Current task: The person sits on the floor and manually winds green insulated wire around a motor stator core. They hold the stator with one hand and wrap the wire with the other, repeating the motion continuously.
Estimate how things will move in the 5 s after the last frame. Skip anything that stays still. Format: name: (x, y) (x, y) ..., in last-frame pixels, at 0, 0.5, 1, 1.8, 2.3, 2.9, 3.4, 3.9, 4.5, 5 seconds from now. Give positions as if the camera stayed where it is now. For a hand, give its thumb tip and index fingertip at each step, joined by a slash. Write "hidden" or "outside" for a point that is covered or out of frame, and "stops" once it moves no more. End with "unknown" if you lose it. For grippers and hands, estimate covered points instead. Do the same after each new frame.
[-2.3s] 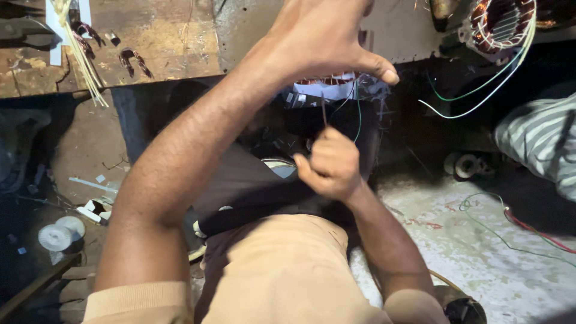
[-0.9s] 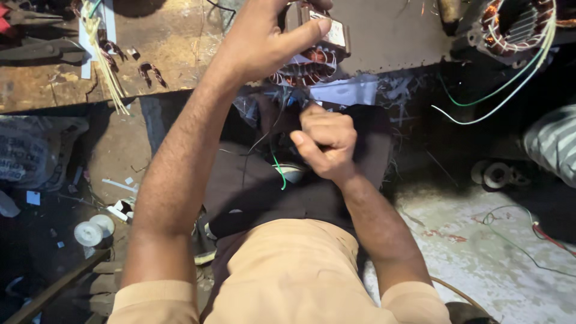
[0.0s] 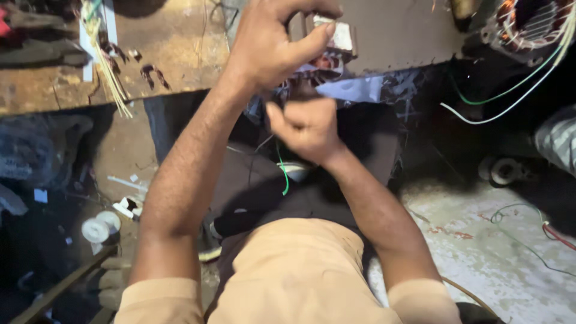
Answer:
copper-wound stator with white label: (317, 45) (323, 44) (328, 44) (327, 44) (336, 43) (336, 42) (334, 43) (339, 45) (335, 49) (346, 53)
wooden-handled screwdriver: (302, 90) (318, 107) (316, 104) (315, 117) (327, 107) (314, 90) (335, 109) (329, 91) (326, 122) (340, 112)
left hand: (325, 29)/(329, 7) (340, 30)/(339, 9) (350, 35)/(344, 16) (356, 29)/(350, 10) (365, 36)/(357, 13) (367, 32)/(359, 9) (367, 37)/(356, 15) (371, 50)/(357, 31) (384, 51)/(357, 32) (397, 61)/(373, 33)
right hand: (267, 105)/(294, 126) (291, 139)/(319, 158) (285, 135)/(316, 152) (286, 141)/(316, 160) (304, 136)/(332, 154) (281, 116)/(309, 132) (315, 136)/(341, 155) (292, 116)/(320, 136) (295, 145)/(323, 164) (332, 138)/(348, 159)

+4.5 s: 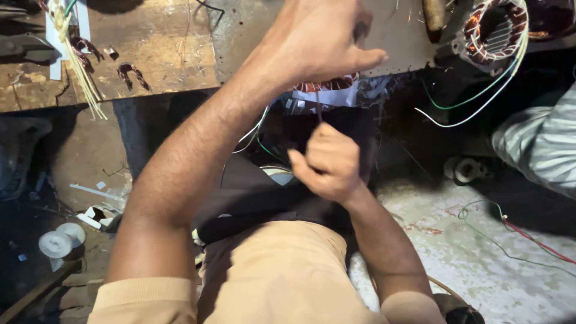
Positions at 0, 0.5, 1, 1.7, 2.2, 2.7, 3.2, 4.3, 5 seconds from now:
copper-wound stator with white label: (328, 54) (338, 58) (343, 61) (342, 60) (343, 59) (344, 59) (343, 57) (335, 44) (335, 44)
wooden-handled screwdriver: (321, 124) (334, 114) (335, 102) (326, 92) (337, 117) (338, 113) (329, 94) (328, 115) (320, 100)
left hand: (376, 57)/(349, 38) (386, 67)/(364, 40) (377, 69)/(362, 51) (378, 65)/(366, 43) (377, 63)/(363, 43) (374, 66)/(363, 44) (375, 65)/(365, 45) (361, 41)/(356, 15) (351, 35)/(355, 12)
right hand: (291, 146)/(318, 165) (326, 139)/(341, 160) (305, 127)/(331, 146) (291, 113)/(312, 133) (317, 139)/(340, 160) (316, 143)/(346, 158) (294, 119)/(314, 138) (304, 142)/(330, 160) (300, 122)/(324, 143)

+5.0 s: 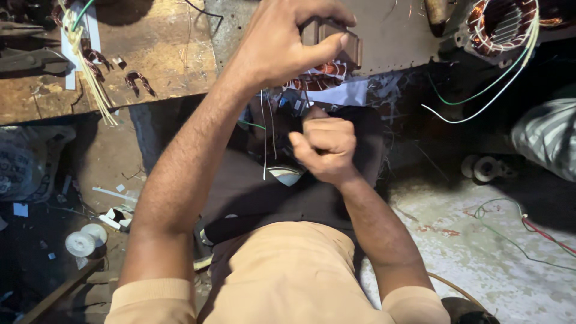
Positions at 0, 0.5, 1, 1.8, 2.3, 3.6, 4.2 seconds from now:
copper-wound stator with white label: (324, 52) (323, 47) (326, 52) (331, 54) (333, 55) (333, 56) (342, 58)
wooden-handled screwdriver: (312, 108) (302, 83) (314, 115) (315, 103) (327, 115) (332, 118) (334, 100)
left hand: (339, 43)/(342, 20) (338, 37)/(341, 15) (350, 46)/(348, 23) (356, 42)/(354, 22) (361, 50)/(359, 29) (368, 53)/(361, 35) (378, 69)/(366, 52)
right hand: (294, 130)/(318, 150) (268, 105)/(291, 123) (290, 141)/(316, 159) (285, 123)/(308, 144) (308, 138)/(330, 159) (313, 145)/(337, 164) (300, 123)/(327, 143)

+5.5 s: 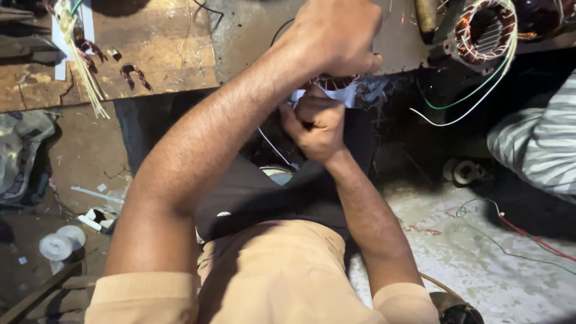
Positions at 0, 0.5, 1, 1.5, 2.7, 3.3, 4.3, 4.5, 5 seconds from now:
copper-wound stator with white label: (336, 54) (332, 58) (332, 56) (332, 56) (335, 58) (326, 53) (379, 80) (419, 153) (394, 152)
wooden-handled screwdriver: (315, 90) (325, 109) (322, 110) (321, 110) (315, 88) (329, 141) (455, 143) (466, 192) hidden
left hand: (367, 62)/(354, 42) (370, 66)/(354, 43) (370, 64)/(354, 42) (371, 65)/(354, 43) (366, 60)/(352, 43) (379, 37)/(355, 26) (408, 116)/(392, 49) (420, 161)/(418, 112) (341, 107)/(343, 94)
right hand: (282, 105)/(301, 126) (303, 133)/(324, 153) (303, 134)/(328, 153) (300, 129)/(324, 151) (283, 102)/(304, 121) (299, 163)/(319, 180) (456, 166)/(431, 159) (509, 150)/(484, 162) (416, 159)/(411, 163)

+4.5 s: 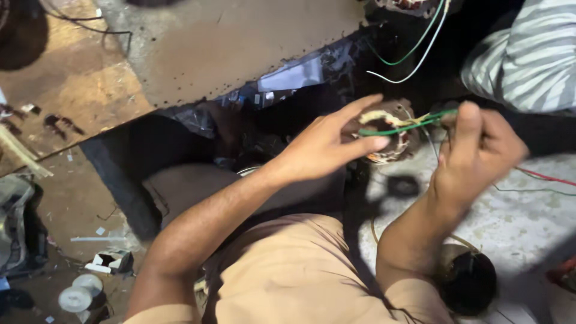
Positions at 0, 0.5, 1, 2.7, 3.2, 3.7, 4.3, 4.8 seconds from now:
copper-wound stator with white label: (385, 131) (383, 130) (372, 146) hidden hidden hidden hidden hidden
wooden-handled screwdriver: (439, 160) hidden hidden (284, 184) (274, 181) (258, 126) (264, 127) (267, 121)
left hand: (378, 142)/(371, 92) (290, 106)/(291, 92) (254, 63)/(246, 55) unknown
right hand: (471, 108)/(451, 125) (407, 132)/(403, 136) (402, 144)/(401, 146) (281, 187)/(288, 189) (253, 217)/(267, 218) (242, 160)/(260, 168) (257, 153)/(279, 164) (262, 148)/(286, 155)

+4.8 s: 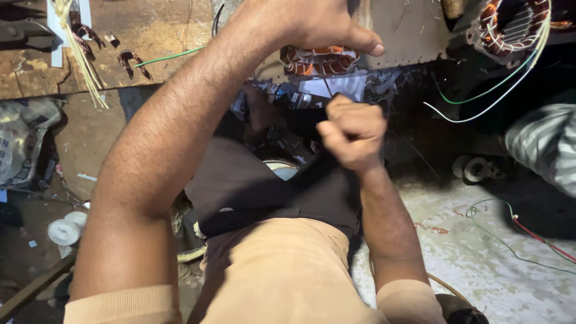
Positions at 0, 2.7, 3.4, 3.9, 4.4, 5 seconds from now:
wooden-handled screwdriver: (335, 99) (320, 83) (333, 101) (335, 102) (328, 104) (326, 76)
copper-wound stator with green lead: (324, 40) (341, 40) (343, 36) (346, 36) (345, 33) (350, 38)
left hand: (373, 52)/(342, 27) (370, 17)/outside (382, 9)/outside (385, 10)/outside (380, 14)/outside (384, 15)/outside
right hand: (321, 125)/(342, 139) (281, 95)/(306, 121) (313, 126)/(334, 148) (312, 131)/(335, 152) (292, 130)/(316, 151) (294, 88)/(311, 109)

